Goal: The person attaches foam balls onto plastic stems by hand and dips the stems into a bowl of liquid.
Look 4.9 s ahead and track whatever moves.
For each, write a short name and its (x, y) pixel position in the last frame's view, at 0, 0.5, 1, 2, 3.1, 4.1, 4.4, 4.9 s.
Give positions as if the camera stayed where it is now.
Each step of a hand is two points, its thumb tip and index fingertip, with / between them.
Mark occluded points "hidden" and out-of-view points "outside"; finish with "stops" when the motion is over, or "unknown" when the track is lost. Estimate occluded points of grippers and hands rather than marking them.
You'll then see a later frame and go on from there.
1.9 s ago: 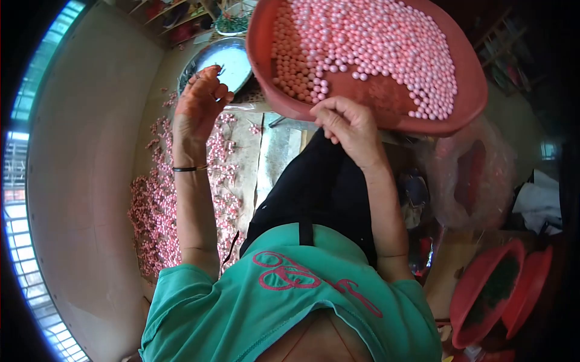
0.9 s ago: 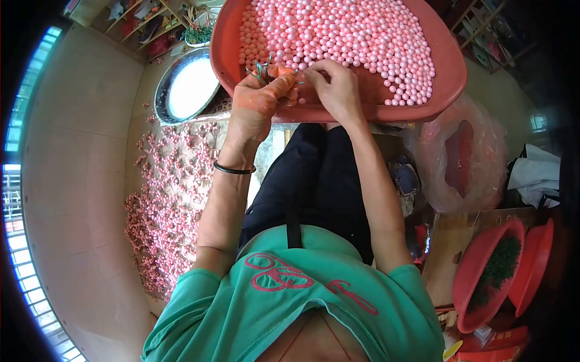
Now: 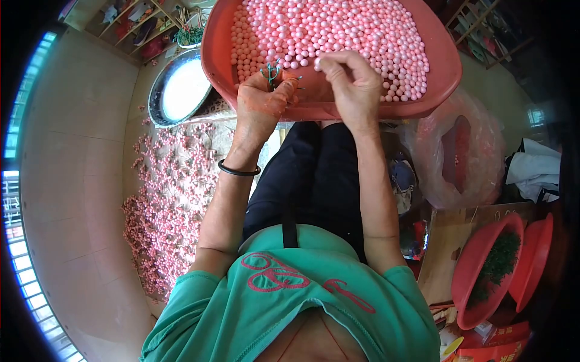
green branched plastic stem: (272, 76) (266, 75) (258, 74) (262, 73) (266, 75) (283, 81) (285, 83) (287, 86)
pink foam ball: (318, 63) (296, 71) (288, 68) (293, 68) (300, 80) (314, 92) (315, 95) (316, 97)
pink foam ball: hidden hidden hidden (301, 80) (307, 84) (315, 80) (315, 83) (312, 86)
left hand: (293, 79)/(293, 82) (289, 78)/(289, 77) (286, 78)/(282, 76) (290, 77)/(288, 77) (290, 75)/(297, 84) (299, 84)/(301, 89) (302, 87)/(302, 89) (304, 89)/(301, 90)
right hand: (319, 64)/(320, 63) (310, 80)/(311, 77) (301, 88)/(303, 87) (303, 78)/(305, 80) (314, 80)/(315, 78) (321, 78)/(316, 79) (321, 81)/(317, 84) (315, 84)/(314, 87)

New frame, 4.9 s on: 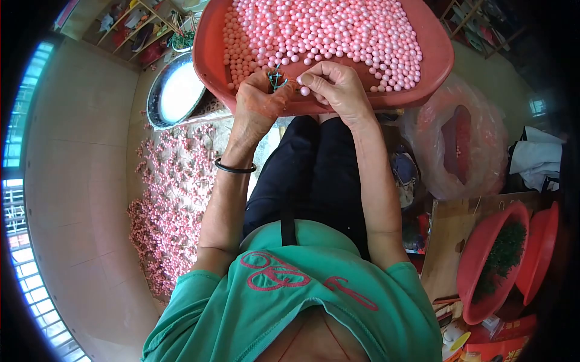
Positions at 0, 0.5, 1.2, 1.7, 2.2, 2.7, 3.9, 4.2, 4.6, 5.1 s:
green branched plastic stem: (276, 81) (274, 75) (272, 77) (277, 77) (275, 68) (260, 59) (274, 69) stops
pink foam ball: (305, 91) (302, 83) (299, 81) (295, 77) (281, 59) (254, 47) (281, 64) stops
pink foam ball: (301, 80) (299, 73) (299, 73) (292, 67) (271, 53) (243, 49) (271, 58) stops
left hand: (293, 84)/(291, 85) (287, 84)/(288, 76) (268, 84)/(278, 75) (278, 81)/(282, 64) (271, 69)/(272, 64) (261, 59)/(267, 62) (289, 69)/(287, 74) stops
right hand: (304, 78)/(303, 82) (304, 71)/(303, 76) (304, 70)/(301, 72) (296, 65)/(296, 69) (279, 48)/(281, 51) (313, 63)/(315, 63) (302, 65)/(303, 68) (303, 67)/(305, 70) (304, 66)/(305, 73) (296, 68)/(300, 72)

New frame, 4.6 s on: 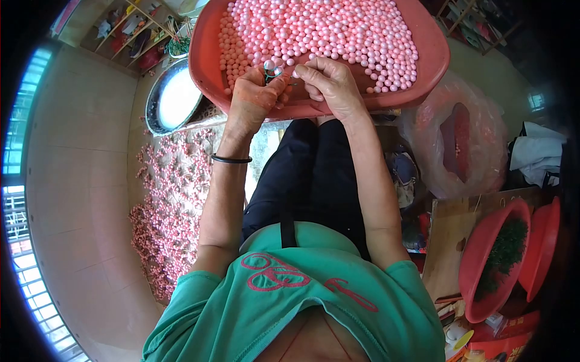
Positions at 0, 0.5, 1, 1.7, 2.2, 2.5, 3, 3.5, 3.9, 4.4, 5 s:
green branched plastic stem: (271, 76) (271, 76) (263, 74) (262, 76) (261, 74) (260, 74) (262, 72) (260, 67) (263, 69) (268, 71) (277, 76)
pink foam ball: (278, 71) (278, 70) (268, 65) (267, 67) (266, 67) (265, 67) (268, 65) hidden hidden hidden hidden
pink foam ball: (269, 65) (269, 64) (258, 63) (257, 66) (256, 66) (254, 66) (258, 63) hidden hidden hidden hidden
pink foam ball: (295, 73) (290, 72) (281, 63) (278, 65) (277, 65) (276, 64) (278, 62) hidden hidden hidden hidden
pink foam ball: hidden hidden hidden (298, 62) (286, 64) (285, 65) (285, 67) (289, 66) (290, 70) (295, 75) (301, 84)
left hand: (287, 74)/(284, 80) (286, 74)/(284, 79) (278, 70)/(278, 69) (278, 74)/(275, 69) (280, 75)/(273, 70) (279, 75)/(272, 69) (278, 69)/(277, 67) (272, 64)/(279, 67) (276, 66)/(288, 68) (282, 72)/(282, 76) (289, 79)/(285, 84)
right hand: (299, 69)/(300, 76) (291, 72)/(295, 76) (290, 60)/(299, 61) (304, 61)/(298, 63) (291, 67)/(289, 71) (291, 69)/(289, 70) (288, 68)/(289, 72) (296, 66)/(294, 63) (324, 73)/(323, 67) (307, 72)/(311, 71) (304, 69)/(303, 72)

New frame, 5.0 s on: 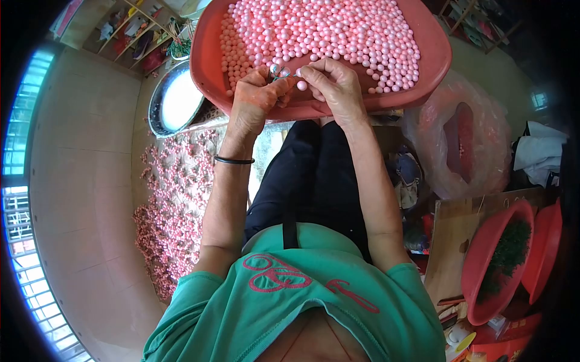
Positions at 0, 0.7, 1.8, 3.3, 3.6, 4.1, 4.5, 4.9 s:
pink foam ball: (302, 85) (303, 88) (293, 73) (288, 72) (288, 73) (286, 72) (281, 69) (278, 65)
pink foam ball: (300, 71) (297, 74) (285, 63) (276, 63) (276, 64) (272, 65) (268, 62) (263, 59)
pink foam ball: hidden hidden hidden (299, 72) (297, 73) (295, 75) (292, 70) (286, 67)
left hand: (289, 81)/(286, 85) (292, 81)/(288, 86) (292, 82)/(291, 72) (291, 79)/(288, 83) (294, 80)/(287, 85) (290, 79)/(286, 82) (288, 77)/(287, 76) (285, 75)/(281, 72)
right hand: (305, 70)/(303, 74) (299, 74)/(301, 78) (295, 60)/(292, 63) (303, 68)/(303, 75) (298, 71)/(303, 76) (293, 74)/(300, 77) (308, 67)/(310, 70) (306, 63)/(317, 61)

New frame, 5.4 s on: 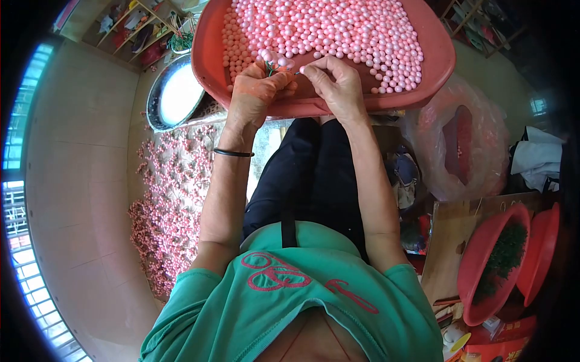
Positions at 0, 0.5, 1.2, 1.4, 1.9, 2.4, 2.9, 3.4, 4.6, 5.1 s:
green branched plastic stem: (270, 70) (265, 68) (267, 69) (268, 66) (266, 68) (270, 66) (273, 68) (279, 72) (289, 77) (260, 97)
pink foam ball: (303, 70) (296, 67) (294, 70) (295, 68) (294, 67) (299, 72) (302, 74) (306, 80) hidden (282, 105)
pink foam ball: hidden hidden hidden hidden hidden hidden (311, 60) (305, 70) (298, 70) (273, 91)
left hand: (287, 71)/(286, 65) (284, 68)/(279, 66) (287, 67)/(280, 66) (285, 64)/(284, 66) (278, 64)/(282, 64) (287, 67)/(285, 68) (288, 69)/(286, 72) (294, 74)/(292, 76) (297, 84)/(293, 76) (264, 108)/(265, 103)
right hand: (306, 70)/(308, 74) (297, 68)/(299, 71) (295, 71)/(301, 73) (298, 69)/(303, 70) (302, 70)/(303, 68) (320, 56)/(317, 51) (314, 59)/(313, 63) (311, 66)/(307, 69) (312, 63)/(308, 66) (308, 69)/(302, 71)

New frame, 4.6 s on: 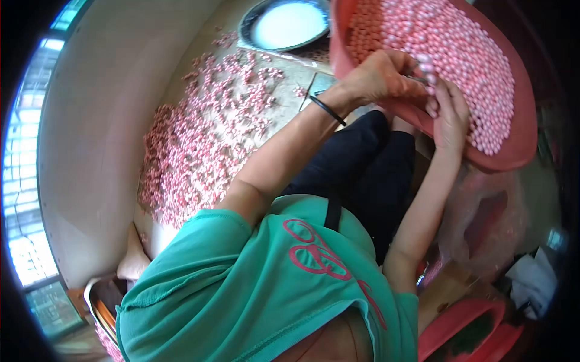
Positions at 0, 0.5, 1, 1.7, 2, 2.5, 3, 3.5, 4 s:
green branched plastic stem: (420, 80) (394, 79) (281, 102) hidden hidden hidden hidden hidden hidden
pink foam ball: (431, 80) (410, 83) hidden hidden hidden hidden hidden hidden hidden
left hand: (426, 91)/(422, 81) (394, 91)/(392, 86) (277, 112)/(279, 108) (264, 47)/(260, 47) (268, 78)/(269, 78) (251, 84)/(249, 81) (223, 25)/(221, 23) outside outside
right hand: (439, 81)/(432, 80) (434, 84)/(426, 81) (431, 84)/(423, 83) stops

